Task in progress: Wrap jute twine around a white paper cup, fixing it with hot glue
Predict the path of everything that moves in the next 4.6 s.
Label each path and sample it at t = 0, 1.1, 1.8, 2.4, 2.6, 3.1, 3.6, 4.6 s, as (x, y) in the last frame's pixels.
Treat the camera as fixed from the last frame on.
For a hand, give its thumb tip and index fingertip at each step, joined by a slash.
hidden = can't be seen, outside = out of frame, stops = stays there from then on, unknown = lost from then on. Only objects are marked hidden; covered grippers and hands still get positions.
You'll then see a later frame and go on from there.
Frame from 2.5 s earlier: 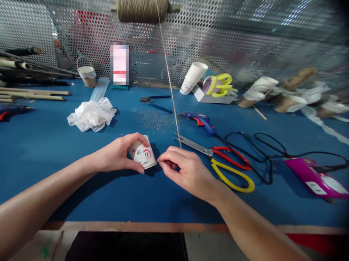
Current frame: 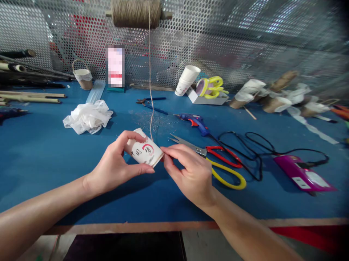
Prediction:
white printed paper cup: (145, 149) (147, 149) (148, 150) (146, 157) (142, 158) (145, 151) (143, 143) (139, 138)
blue hot glue gun: (195, 121) (195, 121) (195, 121) (195, 121) (195, 121) (195, 119) (218, 104) (204, 150)
strand of jute twine: (151, 94) (151, 92) (152, 90) (154, 88) (151, 86) (164, 82) (154, 81) (146, 81)
left hand: (154, 169)/(142, 142) (152, 168)/(144, 143) (151, 169)/(143, 145) (146, 146)/(149, 135) (154, 146)/(154, 140) (152, 146)/(152, 139) (146, 139)/(144, 125) (142, 127)/(139, 126)
right hand: (167, 153)/(158, 152) (169, 151)/(163, 150) (170, 150)/(164, 150) (170, 151)/(162, 150) (164, 151)/(157, 149) (199, 123)/(201, 124) (202, 121)/(204, 121) (189, 159)/(195, 166)

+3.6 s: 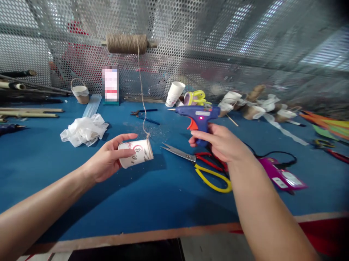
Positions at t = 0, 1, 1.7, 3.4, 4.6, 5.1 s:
blue hot glue gun: (199, 117) (189, 157) (192, 157) hidden (185, 128) (184, 135)
left hand: (138, 150)/(137, 137) (135, 139)/(132, 137) (135, 139)/(133, 137) (135, 140)/(133, 138) (136, 142)/(136, 139) (139, 145)/(138, 141)
right hand: (188, 131)/(189, 131) (177, 166)/(183, 172) (178, 168)/(183, 167) unknown

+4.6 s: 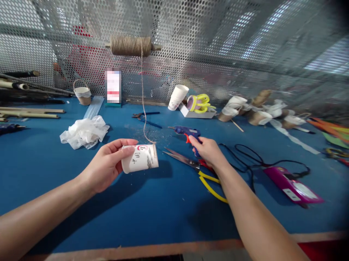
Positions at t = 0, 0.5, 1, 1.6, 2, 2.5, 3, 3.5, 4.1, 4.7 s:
white printed paper cup: (140, 158) (142, 154) (149, 157) (153, 164) (150, 164) (149, 166) stops
blue hot glue gun: (188, 133) (188, 140) stops
strand of jute twine: (143, 100) (144, 97) (149, 102) (152, 105) (151, 106) (150, 107) stops
left hand: (137, 147)/(137, 143) (140, 150)/(140, 145) (144, 169)/(149, 159) (159, 158)/(160, 151) (160, 157)/(158, 151) (155, 153)/(155, 149) (152, 149)/(154, 148) (153, 155)/(153, 148) stops
right hand: (187, 136)/(191, 144) (181, 138)/(181, 143) (167, 158)/(167, 161) (170, 164)/(171, 169) (165, 166)/(168, 168) (173, 148)/(172, 155) (167, 165)/(168, 170) (168, 166)/(168, 174) stops

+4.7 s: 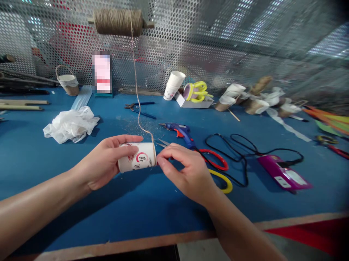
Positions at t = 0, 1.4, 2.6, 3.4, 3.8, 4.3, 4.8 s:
white printed paper cup: (137, 157) (137, 158) (134, 158) (143, 158) (144, 162) (146, 167) (138, 157)
left hand: (141, 147)/(143, 140) (138, 147)/(143, 139) (135, 142)/(141, 136) (149, 158)/(151, 146) (149, 162)/(153, 149) (152, 168)/(157, 155) (144, 152)/(146, 150)
right hand: (160, 157)/(159, 168) (159, 160)/(158, 167) (157, 164)/(159, 164) (173, 143)/(172, 151) (166, 144)/(160, 150) (154, 156)/(150, 152) (198, 117)/(198, 124)

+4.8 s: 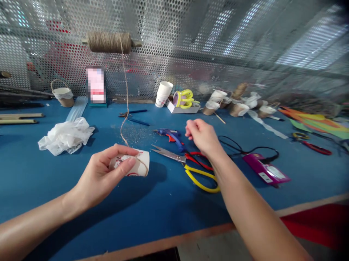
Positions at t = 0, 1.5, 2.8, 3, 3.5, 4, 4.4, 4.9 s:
white printed paper cup: (132, 163) (123, 160) (124, 160) stops
blue hot glue gun: (171, 135) (177, 162) (178, 162) (179, 159) (182, 161) (187, 158) (187, 162) (187, 158)
left hand: (137, 158)/(139, 157) (127, 149)/(128, 151) (128, 152)/(129, 153) (127, 153)/(129, 153) (127, 155)/(131, 154) (127, 159)/(132, 159) (127, 161)/(132, 160) (126, 162)/(133, 162)
right hand: (186, 123)/(187, 130) (168, 175)/(168, 176) (168, 175)/(167, 174) (168, 172)/(168, 172) (171, 175)/(171, 175) (174, 173)/(177, 178) (174, 175)/(177, 176) (175, 174)/(179, 176)

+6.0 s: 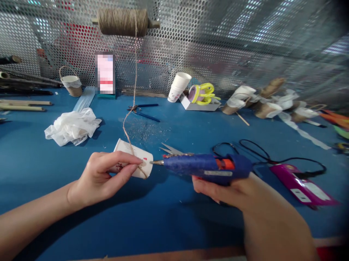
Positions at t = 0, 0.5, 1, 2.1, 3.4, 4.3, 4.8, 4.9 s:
white printed paper cup: (134, 159) (134, 160) (132, 160) (136, 173) (135, 172) (133, 168) stops
blue hot glue gun: (208, 166) (207, 161) (192, 129) (187, 139) stops
strand of jute twine: (135, 94) (135, 94) (131, 91) (144, 96) (149, 101) (142, 97) (140, 95) (138, 94)
left hand: (134, 165)/(143, 164) (134, 166)/(144, 167) (132, 163)/(139, 164) (141, 169)/(144, 159) (141, 166)/(143, 164) (136, 166)/(138, 164) (133, 179)/(144, 182) (133, 183)/(147, 189)
right hand: (192, 183)/(197, 189) (192, 175)/(196, 183) (187, 133)/(190, 140) (153, 142)/(156, 145) (157, 145)/(160, 146) (146, 150)/(151, 152) (144, 152)/(146, 154) (144, 152)/(141, 158)

